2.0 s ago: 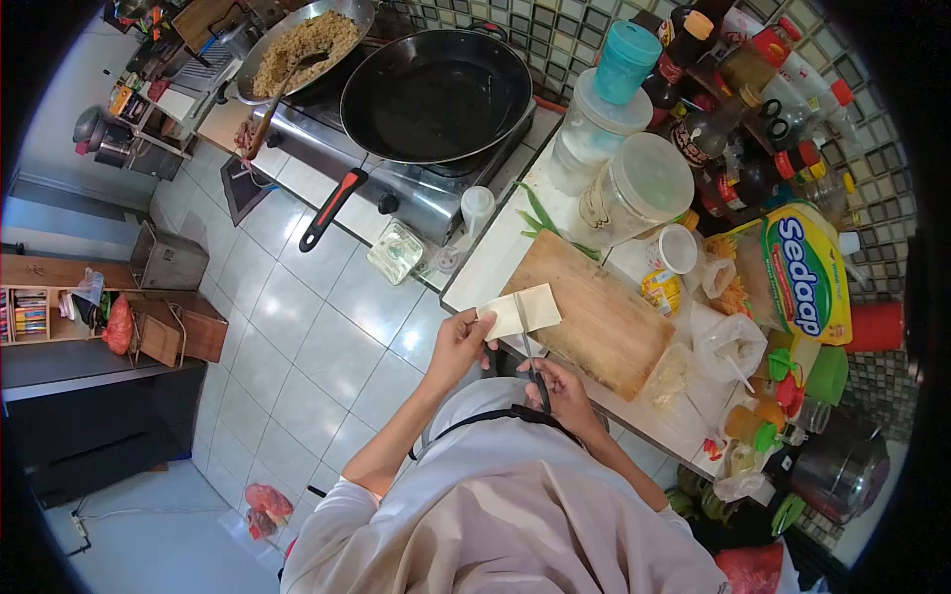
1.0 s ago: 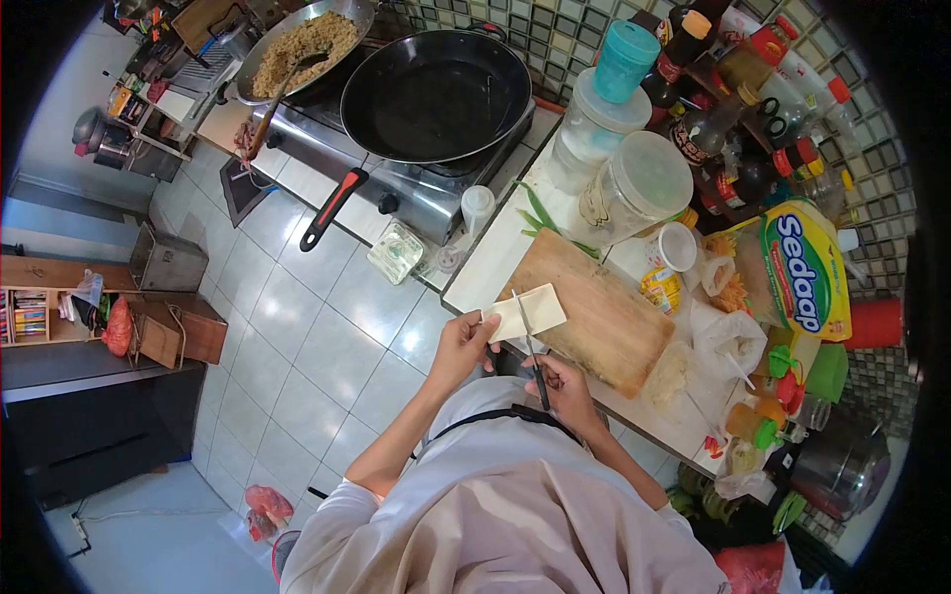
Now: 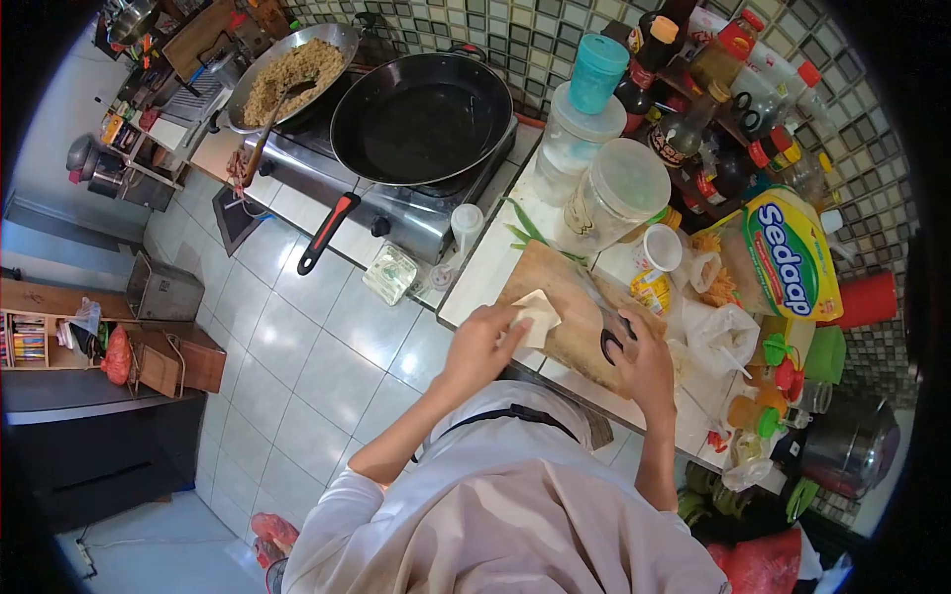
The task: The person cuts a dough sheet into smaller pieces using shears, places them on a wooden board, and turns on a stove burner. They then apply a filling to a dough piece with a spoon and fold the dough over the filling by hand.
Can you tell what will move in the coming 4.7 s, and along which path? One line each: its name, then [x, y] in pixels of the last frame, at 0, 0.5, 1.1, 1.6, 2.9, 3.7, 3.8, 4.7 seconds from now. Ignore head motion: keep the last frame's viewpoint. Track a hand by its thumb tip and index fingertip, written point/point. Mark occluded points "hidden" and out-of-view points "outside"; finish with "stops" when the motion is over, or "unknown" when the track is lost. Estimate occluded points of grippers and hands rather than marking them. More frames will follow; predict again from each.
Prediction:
black-handled scissors: [606, 322] [621, 308] stops
left hand: [528, 325]/[523, 323] [537, 327]/[520, 294] [540, 331]/[520, 292] [525, 323]/[501, 282] [516, 317]/[518, 303] [517, 328]/[525, 306] stops
right hand: [613, 348]/[626, 314] [567, 322]/[580, 290] [542, 320]/[545, 293] [536, 317]/[548, 301] [565, 321]/[572, 298] [557, 323]/[563, 296] [553, 327]/[552, 300] [560, 322]/[551, 309]

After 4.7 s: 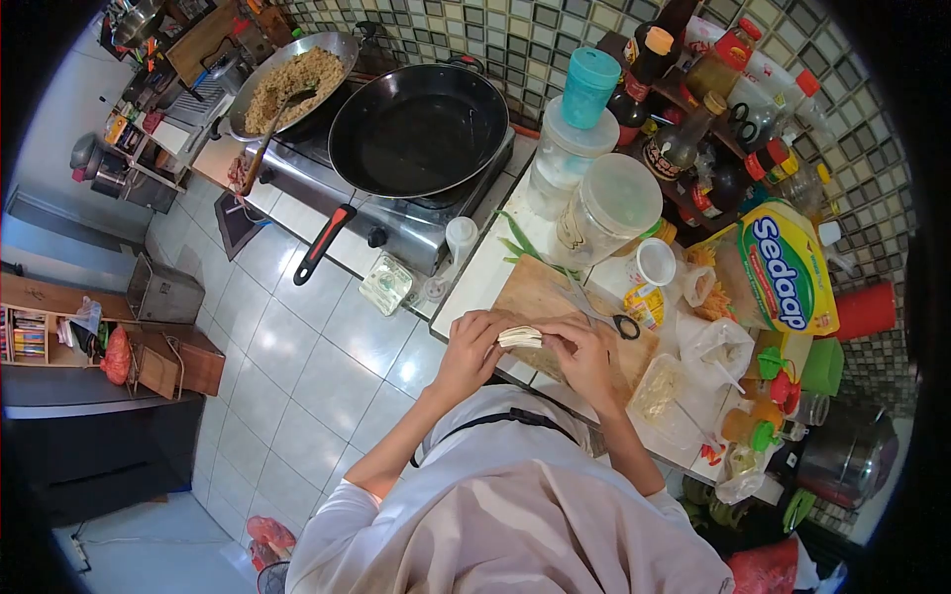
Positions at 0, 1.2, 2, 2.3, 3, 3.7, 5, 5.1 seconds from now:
black-handled scissors: [608, 324] [608, 324] [608, 324] [608, 324] [608, 324] [612, 322] [630, 308] [630, 308]
stack of dough sheets: [520, 337] [521, 335] [527, 322] [525, 319] [525, 318] [532, 318] [545, 297] [545, 296]
left hand: [504, 348]/[514, 325] [506, 345]/[505, 319] [518, 348]/[522, 291] [511, 346]/[508, 292] [501, 329]/[502, 318] [525, 343]/[555, 287] [547, 322]/[558, 273] [548, 323]/[555, 272]
right hand: [550, 336]/[541, 324] [538, 345]/[531, 320] [524, 349]/[531, 289] [516, 343]/[519, 284] [550, 333]/[548, 303] [616, 346]/[627, 310] [643, 440]/[638, 434] [647, 460]/[642, 461]

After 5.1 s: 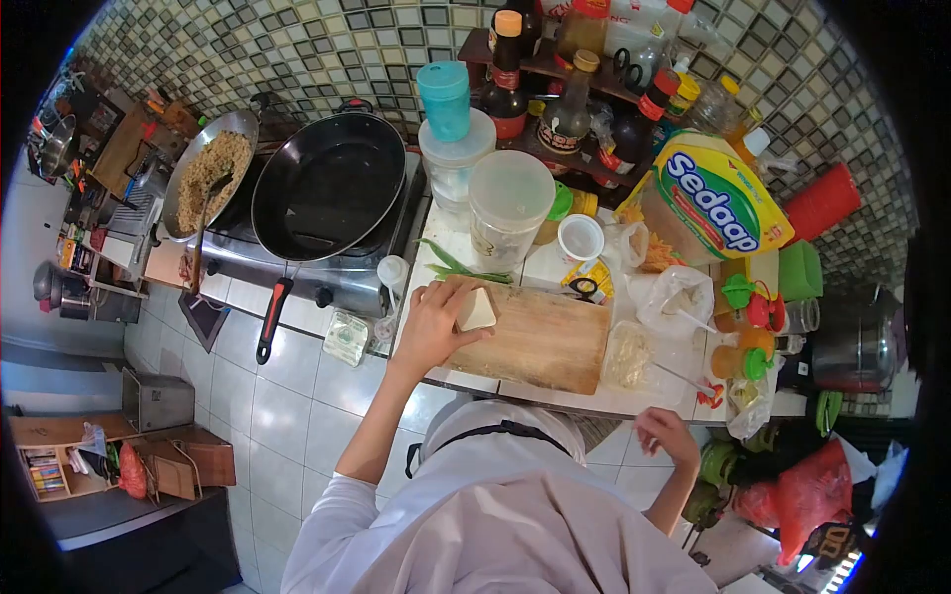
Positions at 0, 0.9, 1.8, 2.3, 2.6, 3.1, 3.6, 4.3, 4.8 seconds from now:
long metal spoon: [676, 374] [675, 372] [668, 376] [656, 387] [654, 390] [663, 387] [654, 386] [636, 376] [663, 376]
left hand: [485, 333]/[476, 284] [490, 333]/[473, 286] [568, 356]/[555, 320] [612, 401]/[622, 343] [609, 392]/[607, 336] unknown
right hand: [634, 430]/[631, 432] [695, 377]/[687, 372] [682, 395]/[675, 392] [664, 414]/[666, 406] [655, 416]/[656, 403] [666, 414]/[662, 408] [665, 403]/[656, 398] [645, 402]/[643, 393] [666, 399]/[668, 392]

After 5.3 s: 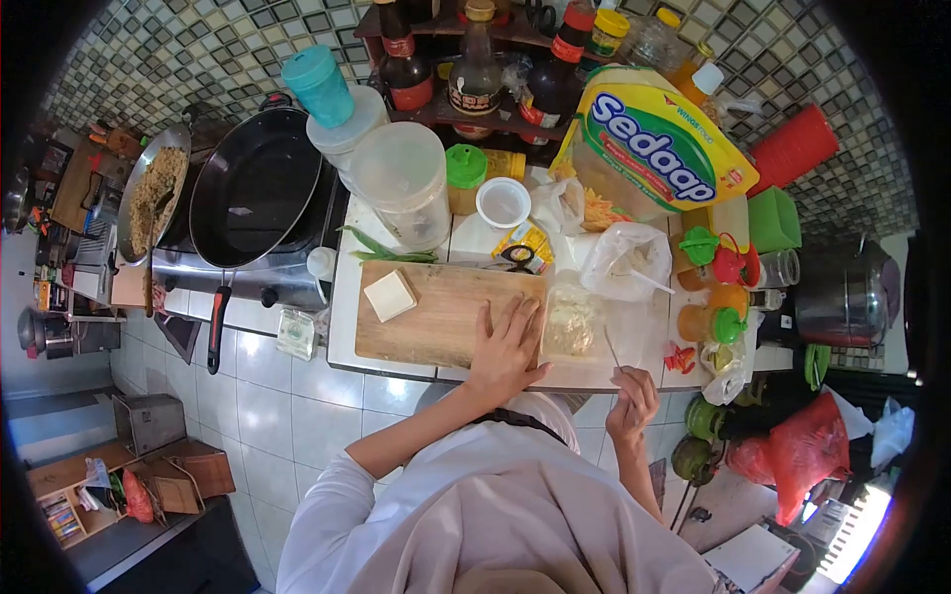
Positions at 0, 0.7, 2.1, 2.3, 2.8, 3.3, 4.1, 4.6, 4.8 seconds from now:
long metal spoon: [615, 358] [613, 342] [597, 357] [604, 357] [600, 356] [616, 346] [640, 337] stops
left hand: [545, 367]/[539, 311] [546, 367]/[539, 311] [545, 367]/[539, 308] [545, 367]/[539, 311] [546, 367]/[540, 312] [546, 366]/[540, 311] [542, 372]/[543, 341] [546, 368]/[545, 349] [545, 367]/[542, 353]
right hand: [617, 385]/[617, 377] [645, 341]/[623, 351] [622, 362]/[609, 369] [628, 361]/[613, 366] [627, 360]/[609, 366] [647, 336]/[630, 352] [679, 329]/[659, 341] stops

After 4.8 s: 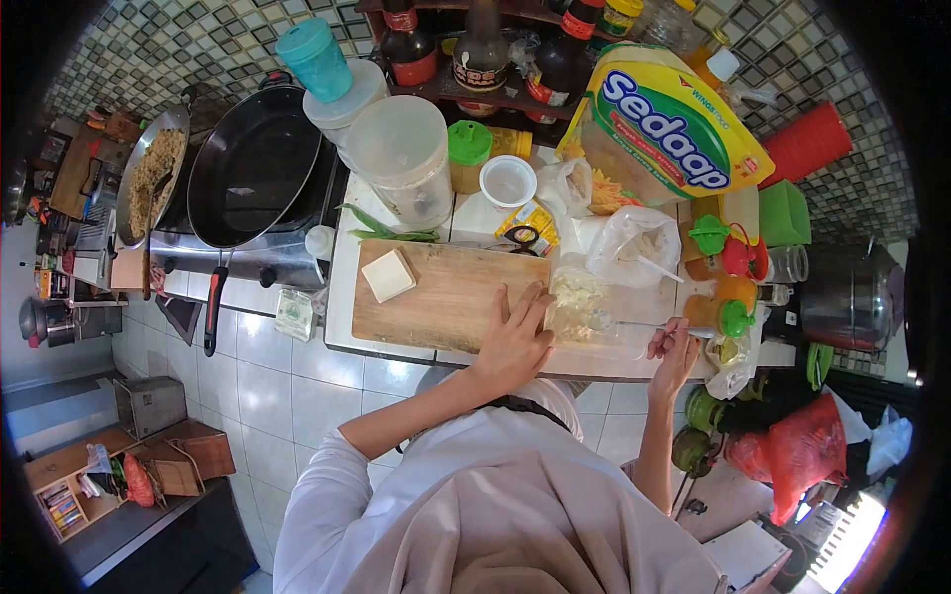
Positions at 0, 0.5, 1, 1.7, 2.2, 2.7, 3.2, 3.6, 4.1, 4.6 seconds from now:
single square dough piece: hidden hidden hidden hidden hidden hidden hidden hidden [394, 277] [435, 295]
long metal spoon: [649, 327] [649, 327] [640, 319] [640, 314] [640, 314] [642, 318] [644, 319] [645, 320] [618, 323] [630, 323]
left hand: [548, 353]/[544, 339] [517, 350]/[518, 342] [395, 349]/[404, 354] [403, 377]/[404, 378] [338, 358]/[337, 340] [336, 318]/[355, 301] [393, 284]/[368, 259] [387, 283]/[370, 263] [378, 280]/[371, 273] [415, 287]/[417, 282]
right hand: [689, 320]/[667, 331] [689, 322]/[667, 333] [683, 314]/[661, 325] [680, 306]/[661, 317] [680, 307]/[660, 318] [685, 311]/[664, 322] [688, 316]/[665, 326] [691, 317]/[669, 327] [646, 322]/[627, 336] [673, 313]/[656, 328]

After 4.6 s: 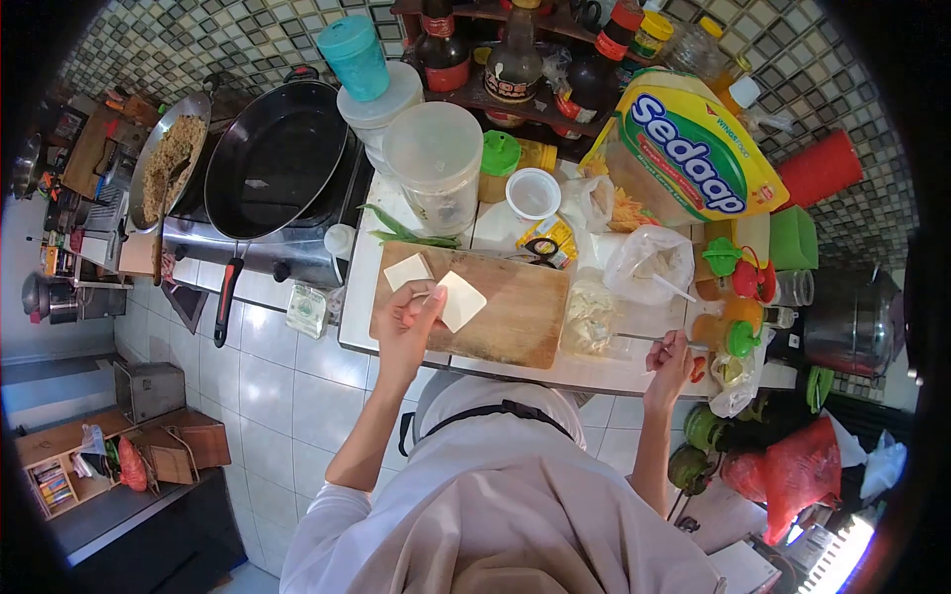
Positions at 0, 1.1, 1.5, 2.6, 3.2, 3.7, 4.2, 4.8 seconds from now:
single square dough piece: [459, 301] [540, 310] [531, 307] [535, 304] [537, 304] [532, 303] [531, 305] [525, 300]
long metal spoon: [642, 339] [644, 333] [605, 351] [606, 355] [619, 348] [629, 342] [637, 326] [660, 327]
left hand: [441, 293]/[442, 288] [521, 318]/[535, 314] [506, 311]/[522, 305] [511, 308]/[529, 305] [511, 306]/[529, 305] [506, 305]/[524, 304] [505, 306]/[521, 303] [500, 305]/[518, 298]
right hand: [684, 331]/[666, 345] [713, 351]/[681, 344] [645, 393]/[621, 370] [634, 417]/[618, 386] [655, 390]/[629, 369] [690, 387]/[649, 364] [706, 362]/[668, 348] [724, 335]/[702, 336]

